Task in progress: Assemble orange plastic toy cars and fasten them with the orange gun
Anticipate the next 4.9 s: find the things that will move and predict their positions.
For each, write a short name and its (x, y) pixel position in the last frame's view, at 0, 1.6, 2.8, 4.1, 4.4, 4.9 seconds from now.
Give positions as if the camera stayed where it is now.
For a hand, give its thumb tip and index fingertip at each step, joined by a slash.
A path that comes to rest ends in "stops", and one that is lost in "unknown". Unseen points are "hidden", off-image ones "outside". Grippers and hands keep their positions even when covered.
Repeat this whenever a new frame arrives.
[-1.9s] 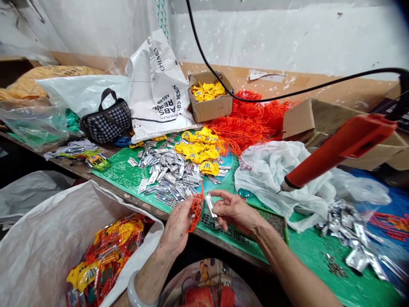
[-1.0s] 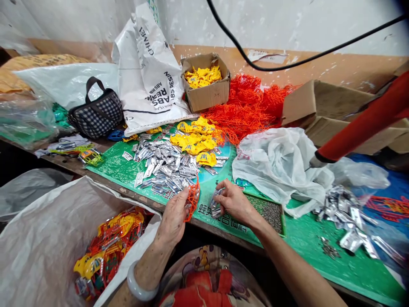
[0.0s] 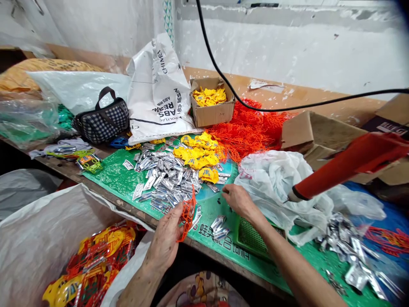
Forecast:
orange toy car frame: (187, 216) (191, 214) (195, 222) (237, 224) (244, 230) (254, 244)
silver toy car side piece: hidden (210, 201) (209, 206) (246, 249) (250, 255) (258, 267)
left hand: (186, 204)/(193, 203) (188, 203)/(195, 203) (193, 209)/(198, 209) (236, 249)/(244, 245) (242, 257)/(252, 251) (238, 262)/(257, 259)
right hand: (223, 195)/(222, 195) (211, 195)/(213, 191) (206, 200)/(208, 196) (247, 254)/(247, 249) (254, 261)/(254, 256) (260, 280)/(265, 272)

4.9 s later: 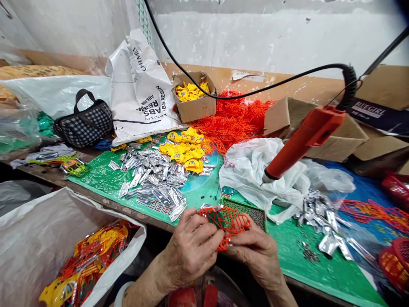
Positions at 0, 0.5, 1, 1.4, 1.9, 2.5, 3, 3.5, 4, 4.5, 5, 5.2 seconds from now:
orange toy car frame: (225, 223) (225, 223) (230, 215) (232, 215) (230, 213) (229, 217) (216, 226) (204, 229) stops
orange electric screwdriver gun: (303, 142) (303, 142) (303, 142) (303, 142) (303, 142) (303, 142) (303, 142) (309, 138) (268, 164) (263, 173) stops
silver toy car side piece: (228, 243) (223, 236) (218, 229) (220, 226) (222, 228) (227, 235) (221, 228) (207, 214) stops
left hand: (211, 241)/(227, 237) (212, 241)/(226, 235) (208, 227)/(219, 221) (210, 223)/(219, 225) (214, 226)/(221, 230) (220, 240)/(223, 244) (222, 241)/(229, 247) (212, 224)/(216, 218) (212, 221)/(215, 214) (211, 219)/(217, 216) stops
right hand: (228, 254)/(231, 246) (228, 250)/(230, 242) (233, 237)/(228, 227) (233, 233)/(232, 226) (233, 230)/(230, 226) (224, 236)/(228, 240) (223, 233)/(220, 224) (309, 138)/(319, 125) (238, 174)/(244, 168) (236, 182)/(239, 183) stops

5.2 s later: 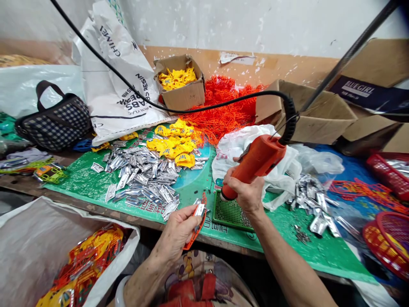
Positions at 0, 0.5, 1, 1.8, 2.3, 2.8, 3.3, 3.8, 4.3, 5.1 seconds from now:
orange electric screwdriver gun: (254, 165) (265, 162) hidden (291, 174) (296, 177) (311, 178) (261, 168) (255, 168) (253, 169) (289, 193)
silver toy car side piece: (199, 210) (201, 210) (206, 215) (206, 215) hidden hidden hidden hidden hidden hidden
left hand: (205, 217)/(211, 213) (206, 218)/(211, 219) (215, 222)/(218, 222) (215, 222)/(215, 225) unknown
right hand: (226, 177)/(229, 176) (233, 174)/(237, 173) (242, 194)/(261, 152) (231, 190)/(247, 154) (230, 194)/(245, 164) (239, 192)/(257, 156) (228, 179)/(233, 181) (226, 178)/(230, 179) (225, 179)/(229, 179) (227, 212)/(242, 167)

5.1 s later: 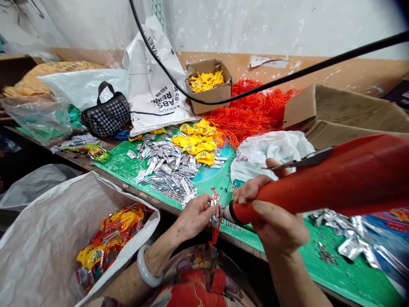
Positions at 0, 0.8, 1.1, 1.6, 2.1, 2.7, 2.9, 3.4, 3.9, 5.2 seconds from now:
orange toy car frame: (216, 218) (217, 220) (217, 219) (215, 217) (207, 199) (201, 207) (205, 202) (209, 197) (220, 210) (220, 204)
orange electric screwdriver gun: (323, 183) (310, 187) (321, 201) (330, 183) (326, 113) stops
yellow toy car hood: hidden hidden hidden hidden hidden (205, 153) (203, 174) (207, 199) (219, 226) (246, 213)
left hand: (220, 207)/(218, 211) (221, 207)/(217, 214) (224, 207)/(218, 214) (219, 206)/(217, 209) (201, 204)/(205, 187) (199, 192)/(202, 184) (203, 193)/(205, 179) (209, 209)/(211, 184) (212, 213)/(228, 197) (235, 224)/(245, 207)
right hand: (252, 201)/(271, 163) (231, 204)/(238, 193) (231, 210)/(239, 189) (256, 194)/(274, 160) (240, 162)/(259, 143) (213, 149)/(210, 146) (217, 173)/(208, 166) (203, 211)/(205, 193) (226, 212)/(221, 200) (241, 235)/(247, 198)

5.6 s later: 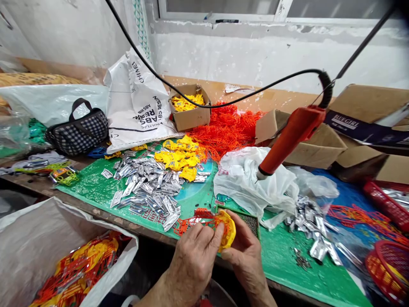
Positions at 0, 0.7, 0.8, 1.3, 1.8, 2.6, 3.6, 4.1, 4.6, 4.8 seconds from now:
orange toy car frame: (201, 223) (197, 256) (194, 257) (197, 265) (197, 268) (200, 283) (201, 281) (204, 281) stops
orange electric screwdriver gun: (289, 140) (289, 140) (289, 140) (289, 140) (289, 140) (257, 179) (253, 185) (271, 181) (274, 193) (271, 193)
yellow toy car hood: (226, 229) (200, 217) (201, 218) (203, 225) (202, 231) (204, 241) stops
left hand: (218, 245)/(225, 224) (200, 228)/(206, 228) (195, 222)/(203, 227) (210, 231)/(209, 235) (208, 235)/(208, 239) (209, 243)/(211, 247) (211, 241)/(211, 247) (213, 242)/(214, 247) (215, 244)/(216, 245) (215, 243)/(216, 244)
right hand: (223, 254)/(226, 214) (203, 224)/(200, 205) (202, 224)/(202, 208) (203, 231)/(204, 219) (296, 176)/(336, 160) (227, 193)/(231, 191) (225, 198)/(228, 196) (233, 195)/(238, 191) (228, 212)/(234, 198) (226, 212)/(231, 206)

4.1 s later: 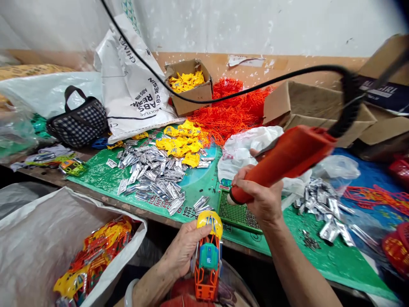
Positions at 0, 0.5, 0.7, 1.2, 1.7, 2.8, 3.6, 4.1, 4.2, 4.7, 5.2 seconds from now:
orange toy car frame: (208, 261) (209, 264) (208, 263) (208, 263) (209, 265) (206, 260) (202, 250) (205, 252) stops
orange electric screwdriver gun: (281, 162) (285, 176) (279, 176) (276, 179) (280, 187) (262, 169) (273, 167) (298, 189) (296, 191) (282, 191) (285, 190)
yellow toy car hood: (210, 224) (211, 227) (210, 227) (211, 226) (210, 229) (208, 223) (203, 217) stops
left hand: (216, 226)/(217, 230) (218, 228)/(219, 228) (218, 227)/(219, 228) (218, 226)/(219, 230) (219, 231)/(219, 235) (214, 226)/(217, 230) (210, 219)/(211, 225) (211, 219)/(212, 223) stops
right hand: (236, 180)/(242, 175) (229, 198)/(237, 182) (228, 198)/(233, 191) (225, 202)/(234, 189) (220, 207)/(231, 180) (230, 181)/(233, 183) (235, 182)/(242, 176) (235, 206)/(255, 169) (232, 207)/(252, 171) (226, 208)/(245, 174) (227, 207)/(245, 177)

